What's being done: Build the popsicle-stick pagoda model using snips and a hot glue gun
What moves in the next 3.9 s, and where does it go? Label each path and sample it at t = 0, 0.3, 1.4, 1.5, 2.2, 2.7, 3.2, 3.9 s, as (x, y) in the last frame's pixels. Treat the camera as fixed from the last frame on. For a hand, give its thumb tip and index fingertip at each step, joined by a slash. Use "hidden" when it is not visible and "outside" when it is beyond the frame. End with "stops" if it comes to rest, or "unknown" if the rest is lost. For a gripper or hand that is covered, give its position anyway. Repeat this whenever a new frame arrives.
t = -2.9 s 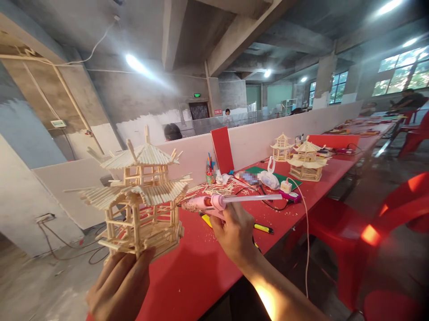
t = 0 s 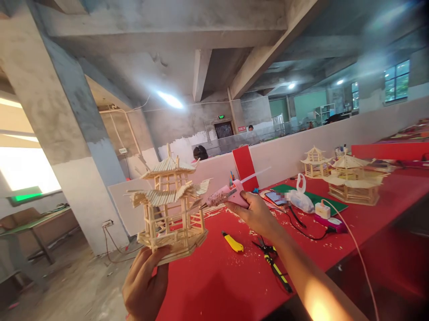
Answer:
right hand: (226, 201)/(235, 207) (223, 198)/(232, 202) (229, 208)/(229, 206) (230, 213)/(228, 212) (236, 211)/(229, 205) (223, 213)/(222, 213) (223, 204)/(225, 201) (226, 204)/(233, 209)

